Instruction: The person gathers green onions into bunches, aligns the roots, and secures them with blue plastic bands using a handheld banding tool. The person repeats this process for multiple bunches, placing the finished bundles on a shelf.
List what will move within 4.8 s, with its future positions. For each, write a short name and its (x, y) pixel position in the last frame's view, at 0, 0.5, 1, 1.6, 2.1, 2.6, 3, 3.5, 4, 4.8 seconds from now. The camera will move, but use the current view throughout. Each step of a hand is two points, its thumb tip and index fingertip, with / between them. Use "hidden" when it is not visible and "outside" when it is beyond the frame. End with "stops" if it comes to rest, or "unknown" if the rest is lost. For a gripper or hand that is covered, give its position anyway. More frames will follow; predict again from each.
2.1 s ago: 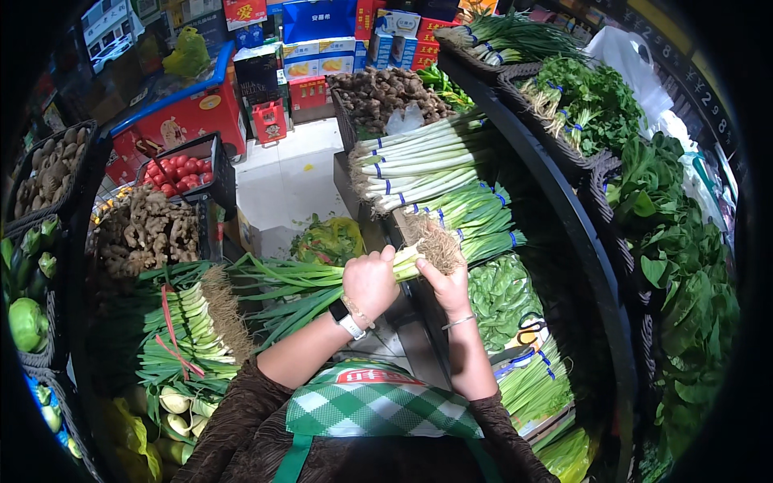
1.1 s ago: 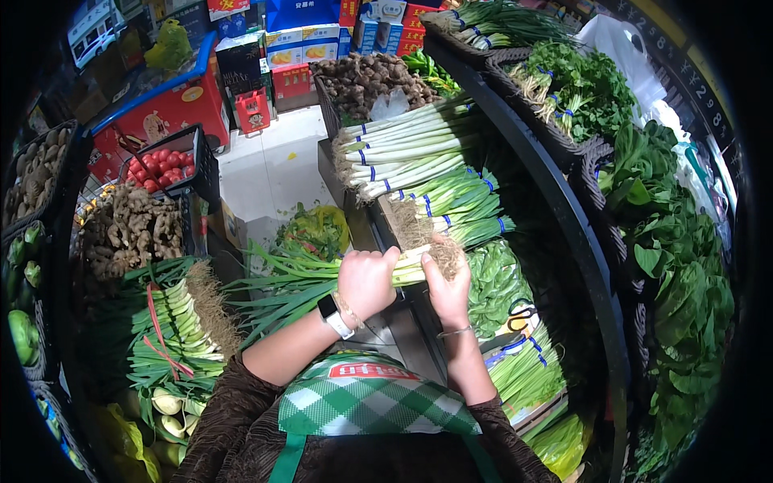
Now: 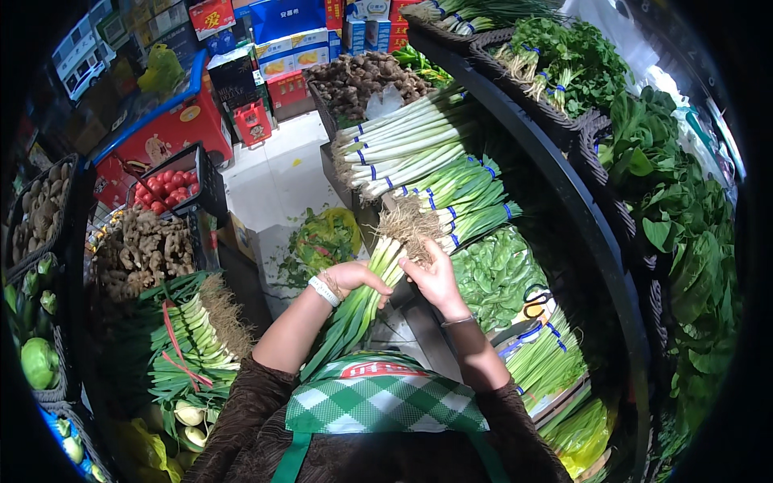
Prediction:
green onion bunch: (366, 293) (368, 297) (377, 303) (388, 290) (418, 303) (404, 290) (394, 267) (363, 264) (455, 319) (479, 324)
left hand: (387, 291)/(390, 291) (380, 302)/(381, 300) (393, 305)/(397, 302) (401, 297)/(409, 285) (437, 303)/(443, 305) (427, 294)/(421, 295) (408, 272)/(412, 271) (377, 272)/(380, 266) (466, 335)/(469, 333) (491, 361)/(491, 357)
right hand: (399, 259)/(409, 230) (406, 267)/(410, 232) (403, 251)/(394, 236) (437, 248)/(431, 222) (451, 259)/(462, 243) (452, 297)/(483, 274) (502, 367)/(510, 351) (509, 367)/(512, 358) (500, 390)/(505, 377) (494, 402)/(504, 386)

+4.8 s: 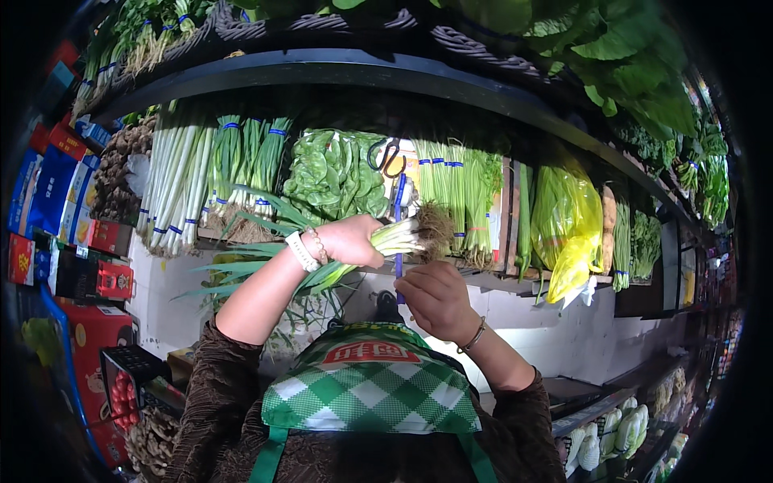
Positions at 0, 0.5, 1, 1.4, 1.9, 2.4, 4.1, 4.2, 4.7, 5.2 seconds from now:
green onion bunch: (332, 250) (330, 263) (332, 274) (334, 283) (331, 266) (319, 297) (301, 254) (300, 248) (313, 225) (314, 220)
blue tape strip: (400, 263) (398, 250) (396, 260) (398, 272) (394, 279) (380, 307) (315, 196) (310, 190) (312, 131) (315, 135)
left hand: (378, 265)/(378, 259) (376, 293)/(375, 283) (376, 300)/(373, 292) (376, 304)/(372, 292) (371, 289)/(387, 273) (359, 318)/(372, 306) (332, 232)/(339, 173) (329, 226)/(331, 163) (330, 267)/(305, 213) (333, 269)/(330, 230)
right hand: (414, 299)/(402, 283) (404, 273)/(408, 274) (400, 296)/(405, 269) (397, 294)/(401, 276) (387, 287)/(398, 279) (393, 258)/(390, 269) (323, 271)/(324, 222) (309, 274)/(309, 220) (295, 233)/(297, 208) (322, 221)/(319, 184)

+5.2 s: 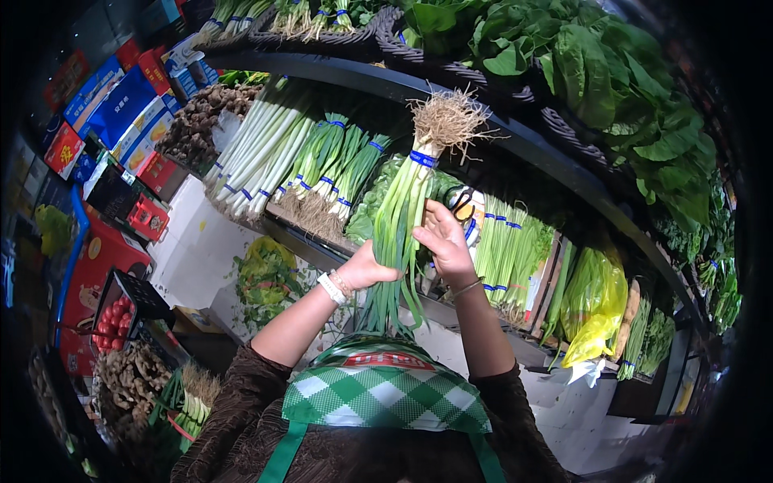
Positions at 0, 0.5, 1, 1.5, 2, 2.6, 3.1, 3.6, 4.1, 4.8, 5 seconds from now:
green onion bunch: (397, 229) (395, 224) (394, 216) (418, 222) (437, 228) (422, 230) (408, 223) (407, 230) (408, 230) (455, 253) (459, 270)
blue tape strip: (423, 159) (434, 155) (431, 147) (465, 159) (480, 174) (458, 182) (454, 176) (459, 188) (459, 190) (536, 237) (539, 289)
blue tape strip: hidden hidden hidden hidden hidden hidden (466, 236) (466, 236) (464, 251) (452, 290) (456, 289)
left hand: (400, 276)/(407, 243) (381, 270)/(402, 237) (387, 262)/(404, 239) (398, 269)/(416, 259) (431, 286)/(431, 247) (414, 289)/(416, 273) (392, 275)/(393, 265) (387, 279)/(390, 261) (387, 281)/(391, 266) (423, 268)/(427, 251) (443, 277)/(447, 265)
right hand: (414, 230)/(416, 200) (416, 233)/(423, 211) (410, 238)/(413, 215) (401, 225)/(403, 205) (411, 228)/(424, 211) (426, 256)/(436, 208) (458, 281)/(446, 263) (466, 279)/(467, 267) (464, 275)/(456, 257) (450, 314)/(443, 292) (453, 307)/(450, 281)

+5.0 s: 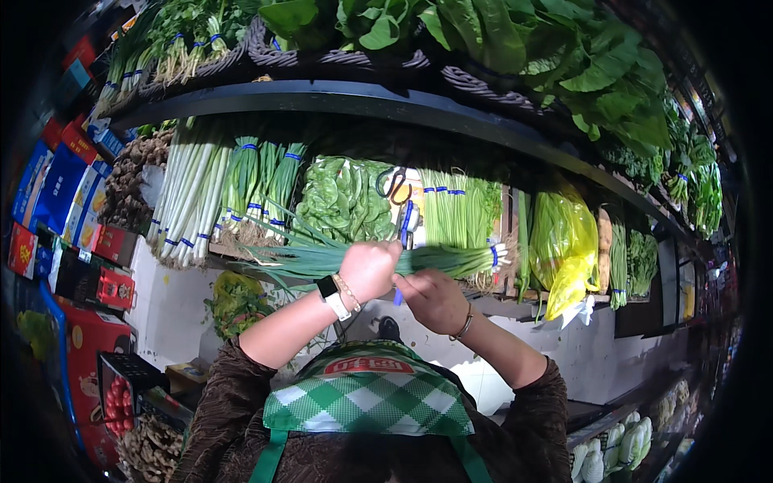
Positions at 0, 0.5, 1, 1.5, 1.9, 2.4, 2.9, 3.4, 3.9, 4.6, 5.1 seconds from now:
green onion bunch: (405, 260) (387, 292) (392, 295) (393, 291) (393, 291) (388, 318) (385, 323) (387, 323) (385, 302) (299, 264) (287, 261)
blue tape strip: (494, 256) hidden hidden hidden hidden hidden hidden hidden (462, 317) hidden hidden
blue tape strip: (399, 287) (394, 294) (393, 296) (393, 292) (395, 290) (388, 318) (386, 317) (390, 315) (374, 303) (304, 262) (309, 265)
left hand: (390, 272)/(390, 259) (380, 292)/(382, 289) (380, 297)/(388, 283) (380, 299)/(388, 287) (382, 304)/(393, 290) (372, 334)/(375, 319) (370, 332)/(379, 326) (373, 335)/(385, 328) (359, 323)/(372, 317) (356, 318)/(356, 296) (244, 232)/(253, 229)
right hand: (407, 301)/(394, 278) (409, 294)/(406, 290) (396, 284)/(398, 283) (398, 286)/(406, 271) (402, 308)/(407, 288) (390, 337)/(383, 319) (392, 288)/(395, 291) (396, 290)/(398, 290) (385, 330)/(376, 316) (390, 274)/(393, 254) (380, 315)/(393, 295)

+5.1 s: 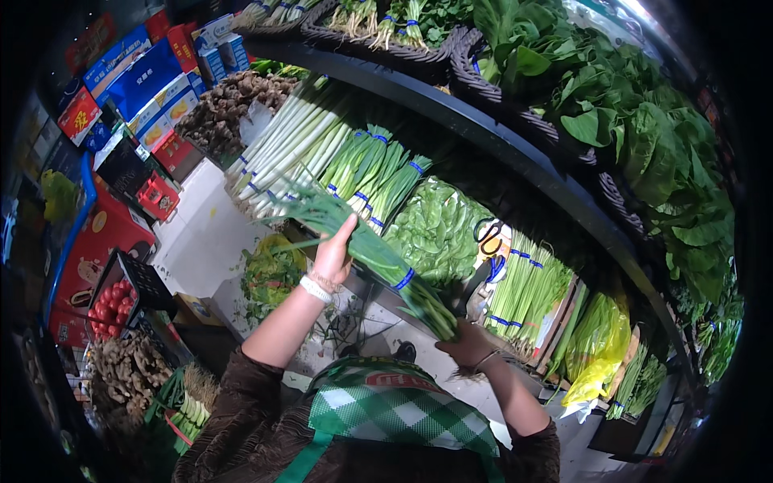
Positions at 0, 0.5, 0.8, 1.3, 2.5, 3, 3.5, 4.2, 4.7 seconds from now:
green onion bunch: (393, 268) (395, 180) (391, 178) (376, 185) stops
blue tape strip: hidden (372, 246) (368, 219) hidden hidden hidden hidden hidden hidden
blue tape strip: (405, 279) (399, 166) (400, 157) hidden hidden hidden hidden hidden hidden
left hand: (351, 218)/(357, 219) (433, 125)/(429, 108) (370, 180)/(362, 164) (350, 298)/(340, 289) (277, 439)/(277, 437) (263, 441)/(271, 438) (263, 444)/(263, 437) (253, 436)/(254, 432) (256, 443)/(253, 434)
right hand: (437, 347)/(453, 333) (366, 234)/(376, 220) (358, 220)/(386, 200) (379, 210)/(401, 195) (279, 429)/(271, 420) (275, 430)/(273, 426) (263, 430)/(258, 424) (255, 427)/(254, 423) (267, 437)/(260, 433)

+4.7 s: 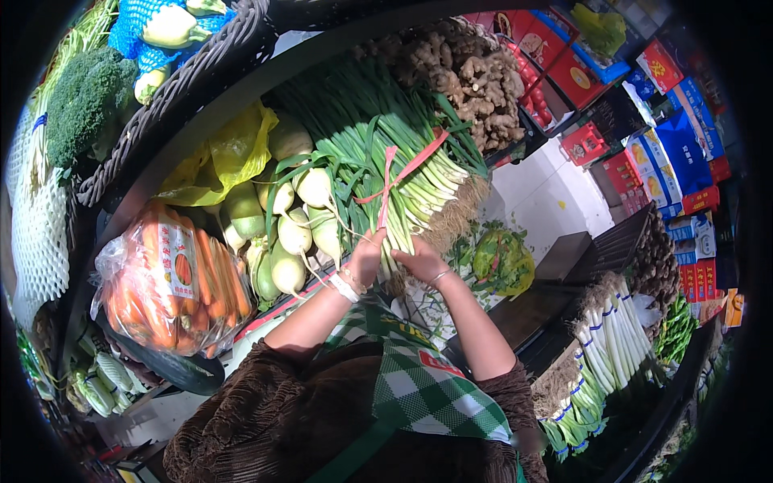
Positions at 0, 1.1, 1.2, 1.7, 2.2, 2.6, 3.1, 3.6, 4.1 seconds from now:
green onion bunch: (386, 208) (405, 195) (406, 194) (394, 195) (401, 192) (402, 192) (408, 184) (460, 203) (582, 266)
left hand: (383, 230)/(391, 227) (403, 231)/(397, 246) (405, 231)/(396, 245) (399, 225)/(404, 231) (390, 224)/(392, 227) (395, 217)/(395, 219) (383, 217)/(390, 215) (380, 217)/(376, 221) (394, 221)/(369, 217)
right hand: (392, 253)/(392, 239) (419, 247)/(419, 229) (421, 246)/(422, 227) (410, 243)/(422, 227) (413, 238)/(419, 221) (417, 238)/(418, 224) (431, 240)/(433, 224) (520, 266)/(517, 252) (628, 346)/(632, 318)

